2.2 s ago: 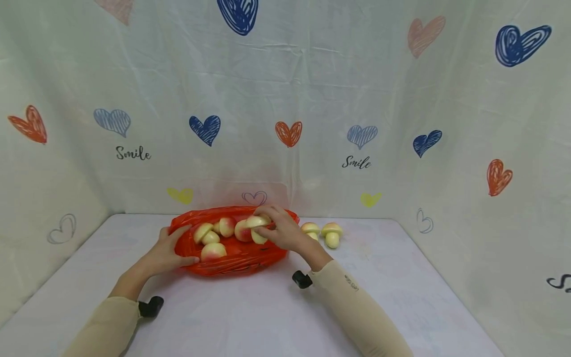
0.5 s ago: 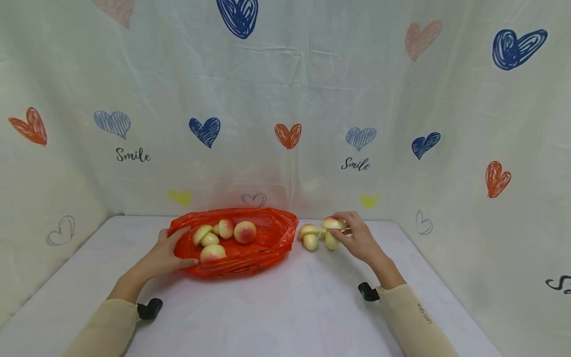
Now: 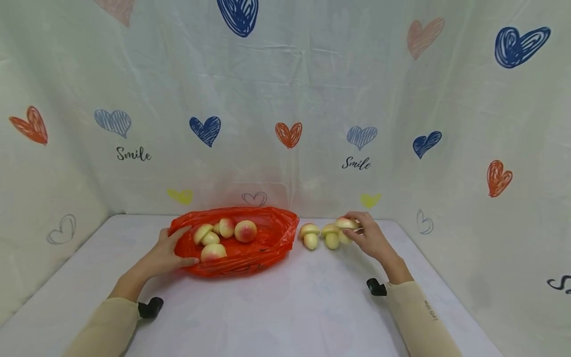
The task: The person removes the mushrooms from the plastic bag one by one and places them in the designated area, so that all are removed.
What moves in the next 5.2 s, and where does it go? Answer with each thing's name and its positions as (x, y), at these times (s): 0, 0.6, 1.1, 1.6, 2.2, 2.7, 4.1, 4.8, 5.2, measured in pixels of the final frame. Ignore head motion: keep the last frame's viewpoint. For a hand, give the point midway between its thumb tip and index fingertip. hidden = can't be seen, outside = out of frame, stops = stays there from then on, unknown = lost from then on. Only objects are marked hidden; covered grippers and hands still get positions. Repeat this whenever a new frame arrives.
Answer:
cream mushroom with pink cap: (345, 229) (352, 231) (355, 235) stops
right hand: (343, 226) (350, 227) (352, 232) (350, 234) (350, 234) (351, 232) (328, 215) (300, 214) (286, 214)

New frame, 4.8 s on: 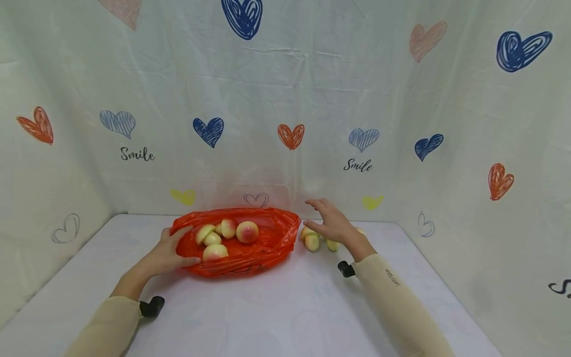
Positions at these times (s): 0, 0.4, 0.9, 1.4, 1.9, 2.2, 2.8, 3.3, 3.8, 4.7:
right hand: (302, 215) (288, 215) (265, 218) (249, 220) (239, 225) (237, 229) (237, 233) (238, 235) stops

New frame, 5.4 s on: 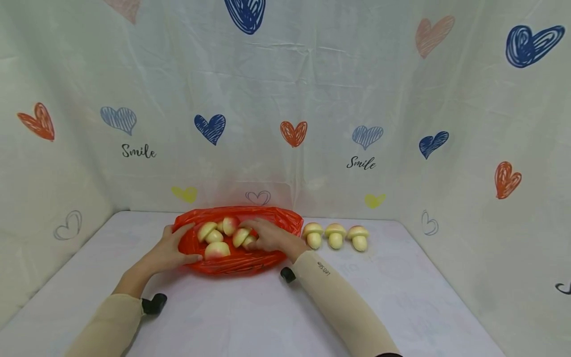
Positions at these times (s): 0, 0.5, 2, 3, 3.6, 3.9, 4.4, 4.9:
cream mushroom with pink cap: (244, 238) (244, 238) (273, 227) (308, 226) (334, 225) (344, 224) (365, 225) (376, 226)
right hand: (237, 238) (238, 237) (268, 227) (306, 228) (333, 227) (344, 227) (365, 225) (376, 224)

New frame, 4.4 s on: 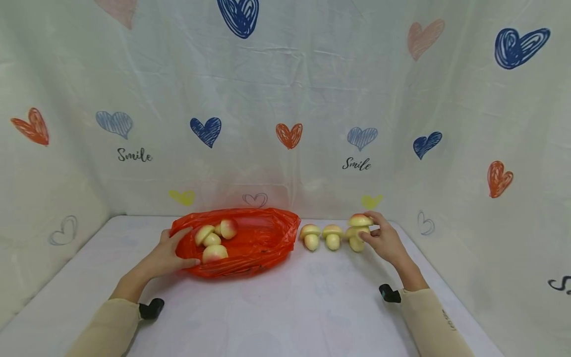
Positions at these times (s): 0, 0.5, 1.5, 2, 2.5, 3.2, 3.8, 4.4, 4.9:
cream mushroom with pink cap: (361, 225) (372, 226) (378, 238) stops
right hand: (361, 225) (372, 224) (379, 236) (377, 236) (378, 236) (378, 235) (378, 230) (355, 228) (329, 233)

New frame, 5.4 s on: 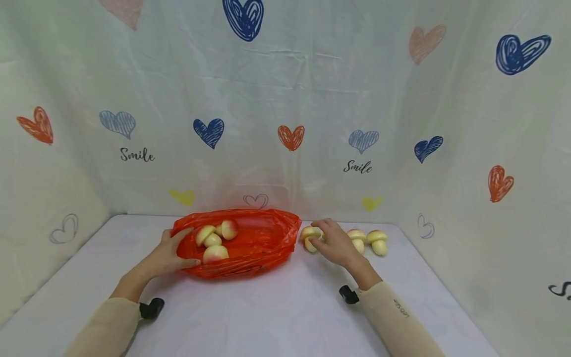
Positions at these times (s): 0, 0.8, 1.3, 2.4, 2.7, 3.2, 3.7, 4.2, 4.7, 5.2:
right hand: (308, 234) (272, 230) (250, 234) (228, 233) (227, 233) (225, 233) (217, 235) (216, 236) (222, 238) (226, 237)

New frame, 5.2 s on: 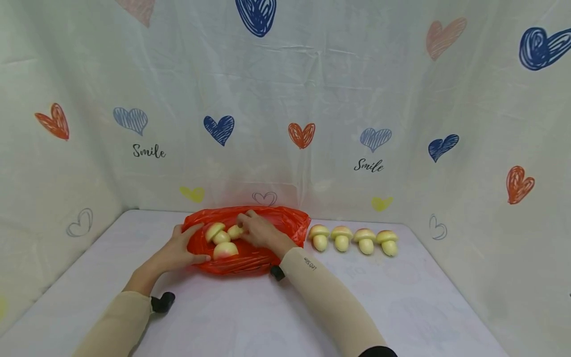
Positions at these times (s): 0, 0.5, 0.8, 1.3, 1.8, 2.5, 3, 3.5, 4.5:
cream mushroom with pink cap: (237, 231) (239, 232) (240, 234) (242, 234) (245, 234) (245, 234) (246, 231) (251, 231) (284, 240)
right hand: (235, 234) (237, 233) (237, 232) (238, 230) (235, 236) (237, 238) (238, 234) (244, 234) (277, 245)

